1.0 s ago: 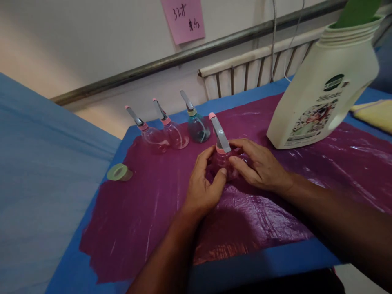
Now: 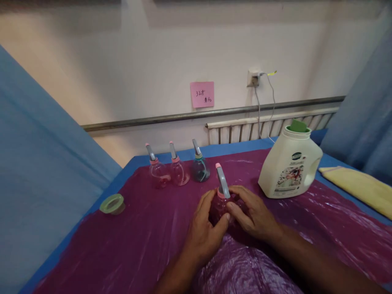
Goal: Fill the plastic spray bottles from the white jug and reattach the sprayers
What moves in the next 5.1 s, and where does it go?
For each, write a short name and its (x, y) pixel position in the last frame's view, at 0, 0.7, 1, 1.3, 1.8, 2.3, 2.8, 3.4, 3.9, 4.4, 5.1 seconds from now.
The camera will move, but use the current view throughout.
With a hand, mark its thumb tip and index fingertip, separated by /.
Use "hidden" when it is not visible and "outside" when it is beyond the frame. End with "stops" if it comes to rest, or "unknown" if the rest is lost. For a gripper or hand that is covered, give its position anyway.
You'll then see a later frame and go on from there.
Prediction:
left hand: (225, 214)/(219, 190) (224, 217)/(218, 190) (226, 218)/(216, 189) (225, 216)/(215, 189) (216, 207)/(217, 192) (216, 206)/(217, 192) (217, 206)/(218, 194) (218, 205)/(218, 196) (224, 209)/(222, 194) (220, 208)/(220, 192) (220, 209)/(218, 192)

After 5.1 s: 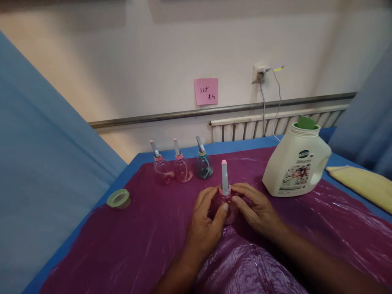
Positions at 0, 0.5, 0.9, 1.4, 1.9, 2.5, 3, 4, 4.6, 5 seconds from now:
left hand: (223, 205)/(221, 189) (222, 200)/(220, 189) (221, 200)/(219, 190) (217, 199)/(219, 189) (216, 202)/(219, 189) (217, 207)/(219, 190) (217, 209)/(219, 189) (217, 211)/(219, 190) (218, 203)/(219, 188) (222, 200)/(220, 189)

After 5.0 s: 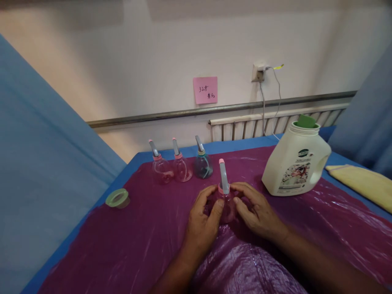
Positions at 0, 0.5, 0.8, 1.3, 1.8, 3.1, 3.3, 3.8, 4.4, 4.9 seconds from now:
right hand: (236, 199)/(227, 188) (231, 202)/(226, 189) (229, 203)/(226, 190) (231, 201)/(224, 190) (231, 200)/(227, 188) (233, 199)/(229, 189) stops

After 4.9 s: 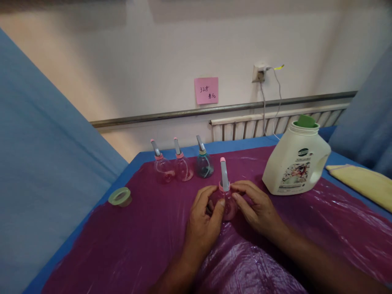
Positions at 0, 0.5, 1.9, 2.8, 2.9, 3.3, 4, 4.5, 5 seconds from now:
left hand: (219, 201)/(218, 188) (219, 201)/(218, 189) (216, 199)/(219, 187) (217, 197)/(219, 188) (217, 197)/(219, 189) (213, 197)/(217, 195) (219, 201)/(224, 199) stops

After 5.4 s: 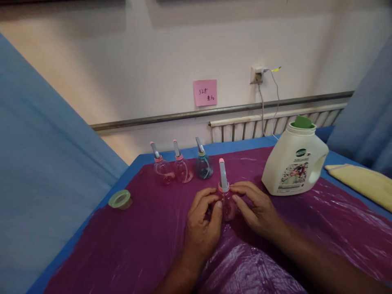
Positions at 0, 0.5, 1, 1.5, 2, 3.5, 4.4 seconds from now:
left hand: (218, 203)/(222, 201) (217, 203)/(222, 199) (216, 202)/(221, 199) (217, 203)/(222, 199) (217, 202)/(222, 201) (214, 200)/(220, 240) (215, 201)/(224, 242)
right hand: (235, 198)/(229, 193) (236, 198)/(229, 193) (235, 198)/(229, 192) (236, 197)/(229, 192) (235, 198)/(229, 192) (244, 188)/(254, 219) (246, 191)/(255, 221)

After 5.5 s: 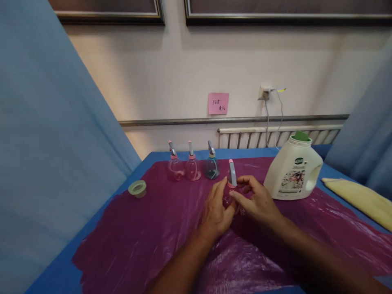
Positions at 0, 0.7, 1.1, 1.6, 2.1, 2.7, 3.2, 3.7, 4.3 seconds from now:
gray and pink trigger sprayer: (232, 174) (230, 174) (229, 175) (229, 177) (229, 179) (231, 179) (225, 152) (140, 242) (135, 243)
left hand: (233, 200)/(227, 179) (231, 201)/(229, 179) (232, 202)/(229, 181) (230, 202)/(230, 183) (232, 203)/(231, 184) (233, 203)/(230, 182) (239, 206)/(232, 183) (233, 206)/(229, 182) (237, 209)/(222, 182)
right hand: (231, 192)/(235, 182) (230, 187)/(229, 180) (228, 186)/(234, 172) (229, 188)/(236, 169) (229, 187)/(236, 169) (231, 186)/(238, 167) (225, 161)/(232, 124) (145, 233)/(140, 229) (186, 217)/(172, 204)

